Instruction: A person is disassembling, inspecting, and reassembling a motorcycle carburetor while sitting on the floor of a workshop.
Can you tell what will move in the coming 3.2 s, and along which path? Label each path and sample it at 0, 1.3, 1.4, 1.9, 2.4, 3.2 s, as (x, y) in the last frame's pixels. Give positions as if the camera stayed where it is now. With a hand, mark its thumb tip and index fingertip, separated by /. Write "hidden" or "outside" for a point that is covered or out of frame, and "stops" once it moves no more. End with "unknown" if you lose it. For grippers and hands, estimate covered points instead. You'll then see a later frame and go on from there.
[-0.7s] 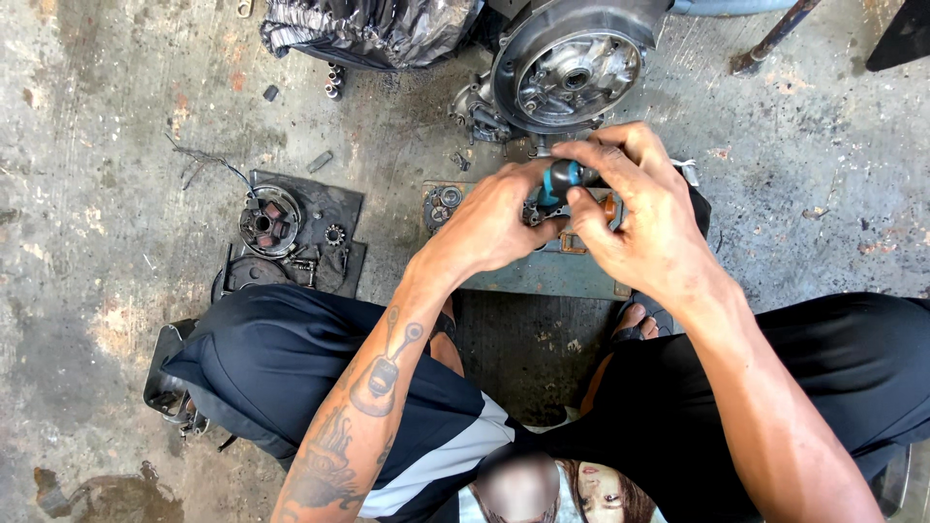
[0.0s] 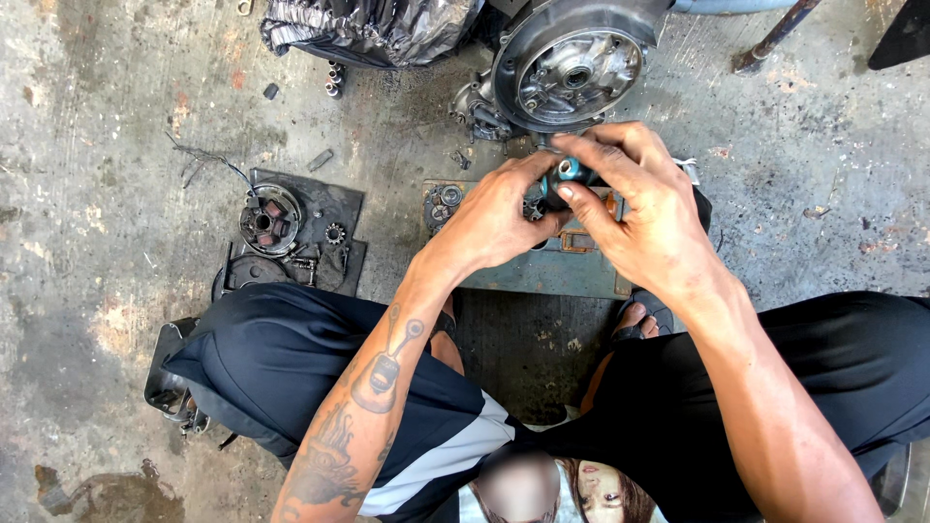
blue and black T-handle driver: (564, 179) (525, 148) (524, 146) (522, 143) (484, 116) (473, 129)
left hand: (562, 215)/(567, 162) (534, 178)/(523, 142) (532, 178)/(520, 142) (534, 173)/(519, 141) (510, 142)/(500, 125) (504, 152)/(496, 157)
right hand: (568, 185)/(562, 137) (546, 228)/(552, 217) (543, 229)/(554, 216) (547, 230)/(554, 219) (539, 231)/(552, 214) (537, 231)/(548, 214)

